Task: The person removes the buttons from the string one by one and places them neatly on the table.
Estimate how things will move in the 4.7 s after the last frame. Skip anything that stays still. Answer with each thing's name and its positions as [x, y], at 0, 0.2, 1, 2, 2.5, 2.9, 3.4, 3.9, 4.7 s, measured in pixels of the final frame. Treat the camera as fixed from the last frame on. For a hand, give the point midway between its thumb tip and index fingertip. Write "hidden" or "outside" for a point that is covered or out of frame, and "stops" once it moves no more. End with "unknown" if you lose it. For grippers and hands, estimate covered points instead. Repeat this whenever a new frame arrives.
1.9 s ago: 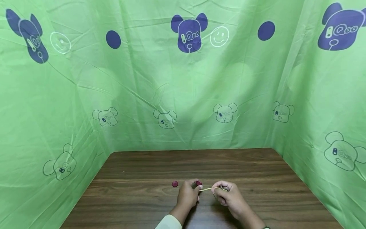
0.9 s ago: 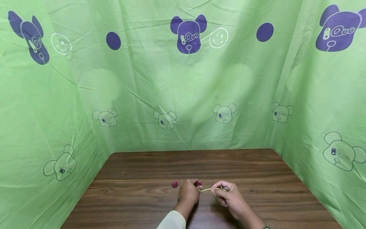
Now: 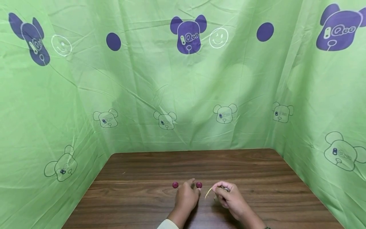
yellow string: [210, 190] [210, 190] [213, 189] [212, 191] [211, 195] [210, 198] [210, 199] [209, 199] [207, 197]
gray button: hidden hidden hidden [210, 189] [207, 195] [205, 198] [204, 199] [203, 199] [199, 196]
left hand: [196, 186] [197, 187] [199, 195] [201, 201] [203, 200] [205, 202] [205, 204] [204, 203] [199, 200]
right hand: [213, 192] [212, 193] [212, 190] [208, 192] [207, 199] [207, 201] [206, 203] [206, 202] [209, 201]

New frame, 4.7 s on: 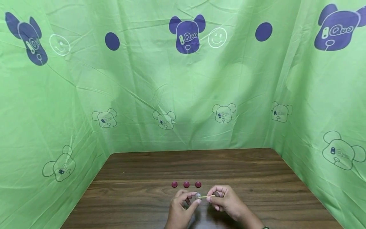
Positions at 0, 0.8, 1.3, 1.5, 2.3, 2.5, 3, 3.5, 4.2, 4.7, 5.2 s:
gray button: [198, 196] [187, 192] [181, 191] [178, 191] [173, 189] [172, 190] [173, 191] stops
left hand: [198, 199] [188, 195] [180, 194] [178, 194] [172, 193] stops
right hand: [208, 201] [209, 197] [210, 197] [210, 197] [210, 197] [210, 197] [209, 197] [210, 196] [209, 197] [210, 193] [207, 195]

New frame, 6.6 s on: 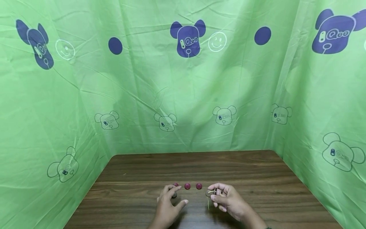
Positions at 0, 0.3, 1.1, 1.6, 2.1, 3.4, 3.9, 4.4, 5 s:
yellow string: [209, 197] [208, 196] [208, 195] [209, 193] [209, 193] [213, 193] [211, 192] [209, 191] [209, 189]
gray button: [209, 193] [209, 193] [209, 193] [208, 193] [207, 194] [206, 194] [202, 193] [197, 192] [194, 192]
left hand: [184, 196] [191, 198] [203, 196] [206, 195] [208, 197] [206, 197] [203, 197] [198, 196] [195, 196]
right hand: [209, 197] [209, 196] [209, 195] [208, 197] [208, 197] [209, 197] [211, 197] [212, 195] [215, 191]

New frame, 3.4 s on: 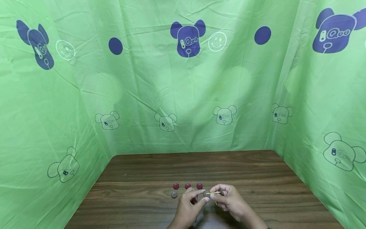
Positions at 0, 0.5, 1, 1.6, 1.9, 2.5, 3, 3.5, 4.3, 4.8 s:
gray button: [206, 194] [202, 193] [197, 193] [195, 192] [193, 192] [189, 192] [189, 193] [188, 194] stops
left hand: [207, 197] [203, 197] [199, 196] [195, 196] [193, 196] [189, 195] [190, 196] [189, 197] stops
right hand: [210, 197] [211, 197] [212, 195] [216, 192] stops

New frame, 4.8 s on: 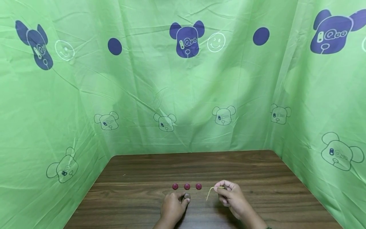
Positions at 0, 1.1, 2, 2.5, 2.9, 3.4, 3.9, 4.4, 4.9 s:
yellow string: [211, 188] [210, 189] [214, 194] [212, 194] [212, 193] [209, 196] [209, 195] [208, 194] [207, 192]
gray button: hidden hidden [212, 189] [209, 192] [208, 193] [204, 197] [203, 197] [202, 195] [199, 192]
left hand: [187, 199] [188, 199] [198, 201] [202, 199] [202, 199] [204, 200] [204, 200] [204, 198] [201, 194]
right hand: [215, 190] [212, 188] [210, 191] [209, 194] [208, 197] [205, 200] [206, 200] [209, 198] [210, 196]

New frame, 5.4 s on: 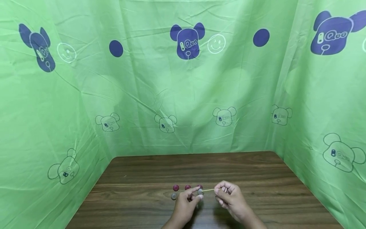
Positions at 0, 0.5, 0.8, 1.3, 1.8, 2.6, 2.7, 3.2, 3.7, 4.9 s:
yellow string: [209, 190] [212, 188] [212, 187] [215, 188] [222, 190] [225, 189] [226, 189] [224, 190] [223, 190] [222, 200]
right hand: [215, 194] [219, 190] [221, 189] [226, 189] [229, 188] [230, 188] [230, 188] [229, 188] [228, 188] [223, 188]

